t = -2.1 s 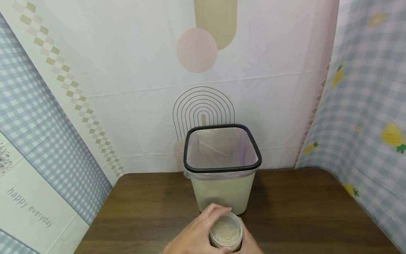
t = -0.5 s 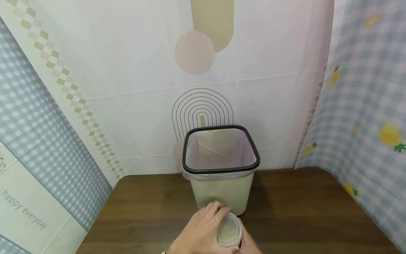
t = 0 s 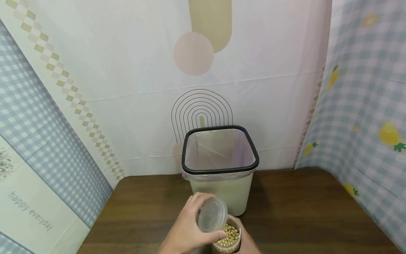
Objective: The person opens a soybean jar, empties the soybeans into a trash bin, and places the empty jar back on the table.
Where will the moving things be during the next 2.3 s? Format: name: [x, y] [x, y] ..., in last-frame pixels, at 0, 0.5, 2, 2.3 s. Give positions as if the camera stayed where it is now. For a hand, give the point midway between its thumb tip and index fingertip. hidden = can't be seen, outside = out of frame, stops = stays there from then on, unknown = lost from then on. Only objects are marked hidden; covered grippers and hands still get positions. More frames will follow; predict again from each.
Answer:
round translucent jar lid: [213, 216] [185, 221] [178, 233] [178, 233]
left hand: [223, 215] [193, 216] [184, 204] [177, 173]

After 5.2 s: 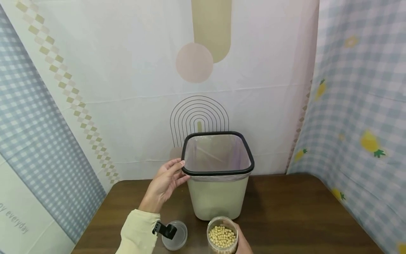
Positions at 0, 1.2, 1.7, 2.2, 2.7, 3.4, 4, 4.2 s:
clear plastic jar: [222, 238] [273, 172] [267, 147] [261, 143] [259, 145] stops
right hand: [225, 235] [269, 163] [262, 143] [258, 142] [256, 145] stops

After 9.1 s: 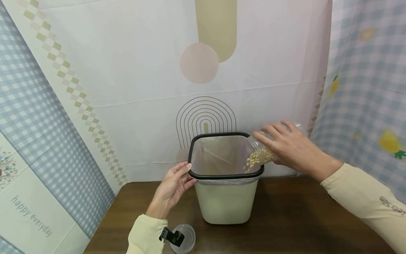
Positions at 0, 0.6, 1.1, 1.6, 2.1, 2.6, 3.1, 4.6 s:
clear plastic jar: [269, 147] [268, 147] [267, 147] [267, 147] [266, 146] [267, 144] [264, 140] [266, 213]
right hand: [266, 147] [265, 147] [265, 149] [264, 148] [265, 149] [265, 141] [262, 143] [262, 212]

